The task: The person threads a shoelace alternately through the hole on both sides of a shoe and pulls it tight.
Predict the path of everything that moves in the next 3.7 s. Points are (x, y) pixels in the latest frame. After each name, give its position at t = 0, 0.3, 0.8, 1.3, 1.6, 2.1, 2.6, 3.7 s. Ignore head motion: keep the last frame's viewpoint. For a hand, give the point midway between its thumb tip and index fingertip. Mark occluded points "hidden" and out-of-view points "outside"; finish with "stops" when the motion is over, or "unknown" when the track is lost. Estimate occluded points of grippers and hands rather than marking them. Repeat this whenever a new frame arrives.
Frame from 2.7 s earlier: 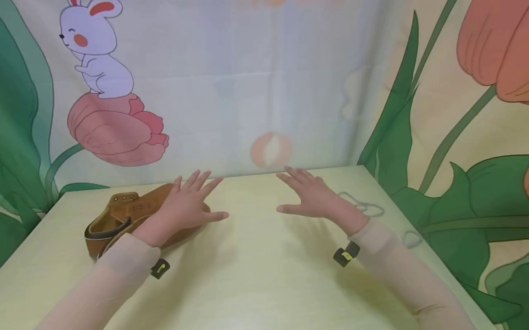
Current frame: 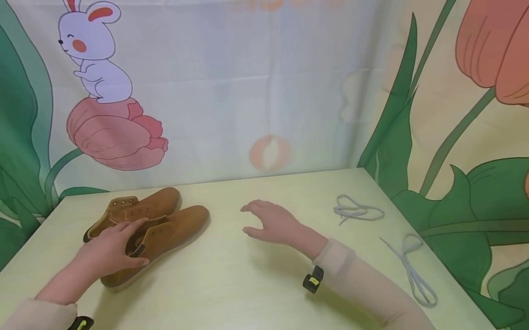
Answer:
brown leather shoe: (160, 241) (160, 241) (158, 241) (159, 241) (179, 235) (203, 226) (219, 222) (239, 217)
left hand: (156, 233) (157, 234) (157, 236) (157, 238) (177, 232) (199, 223) (213, 217) (231, 210)
right hand: (240, 214) (244, 216) (251, 215) (255, 215) (257, 215) (265, 217) (267, 215) (275, 214)

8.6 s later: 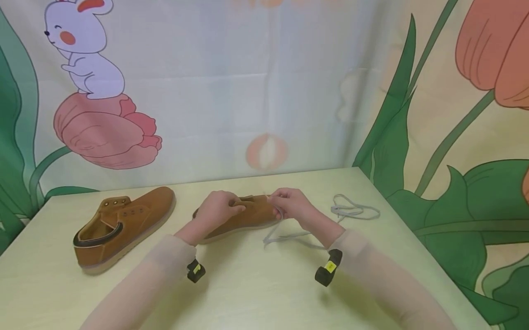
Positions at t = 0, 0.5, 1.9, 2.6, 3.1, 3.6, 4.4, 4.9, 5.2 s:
light gray shoelace: (283, 237) (272, 240) (269, 239) (262, 236) (263, 228) (257, 221) stops
left hand: (238, 206) (239, 203) (241, 207) (239, 207) (239, 207) (239, 207) (234, 194) stops
right hand: (263, 198) (253, 211) (246, 201) (253, 173) (265, 148) (278, 124) (273, 134) (267, 159) (275, 152)

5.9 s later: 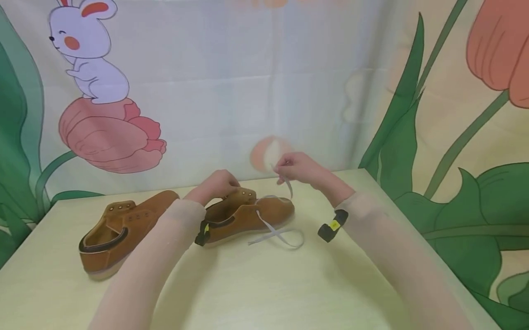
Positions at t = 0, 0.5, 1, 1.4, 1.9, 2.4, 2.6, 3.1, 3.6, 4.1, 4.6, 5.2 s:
left hand: (237, 188) (235, 189) (236, 190) (236, 190) (238, 191) (235, 198) (235, 199) (235, 197) (234, 202) (238, 211) stops
right hand: (270, 171) (256, 196) (251, 194) (245, 194) (246, 186) (253, 163) (255, 148) (260, 119) (255, 125) (258, 135) (264, 145) (268, 148)

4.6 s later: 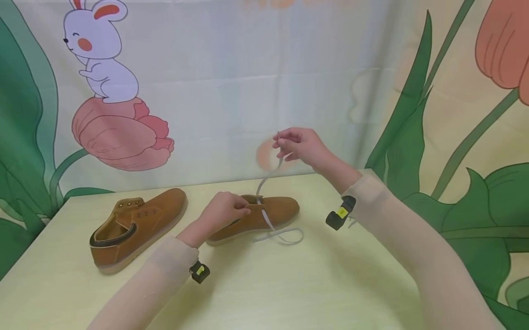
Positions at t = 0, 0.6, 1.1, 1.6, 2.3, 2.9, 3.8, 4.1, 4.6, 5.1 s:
right hand: (270, 144) (274, 147) (273, 151) (273, 166) (259, 211) (255, 206) (250, 202) (247, 190) (230, 157) (219, 171)

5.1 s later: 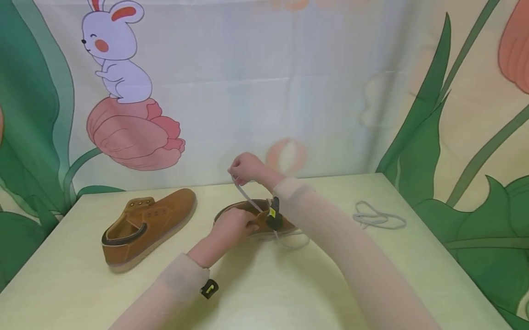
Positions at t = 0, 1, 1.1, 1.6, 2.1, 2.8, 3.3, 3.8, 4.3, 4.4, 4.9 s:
left hand: (251, 220) (249, 217) (249, 218) (249, 216) (248, 195) stops
right hand: (229, 172) (271, 229) (267, 230) (276, 227) (291, 197) (273, 182) (271, 174) (263, 184) (258, 190) (256, 190) (254, 194)

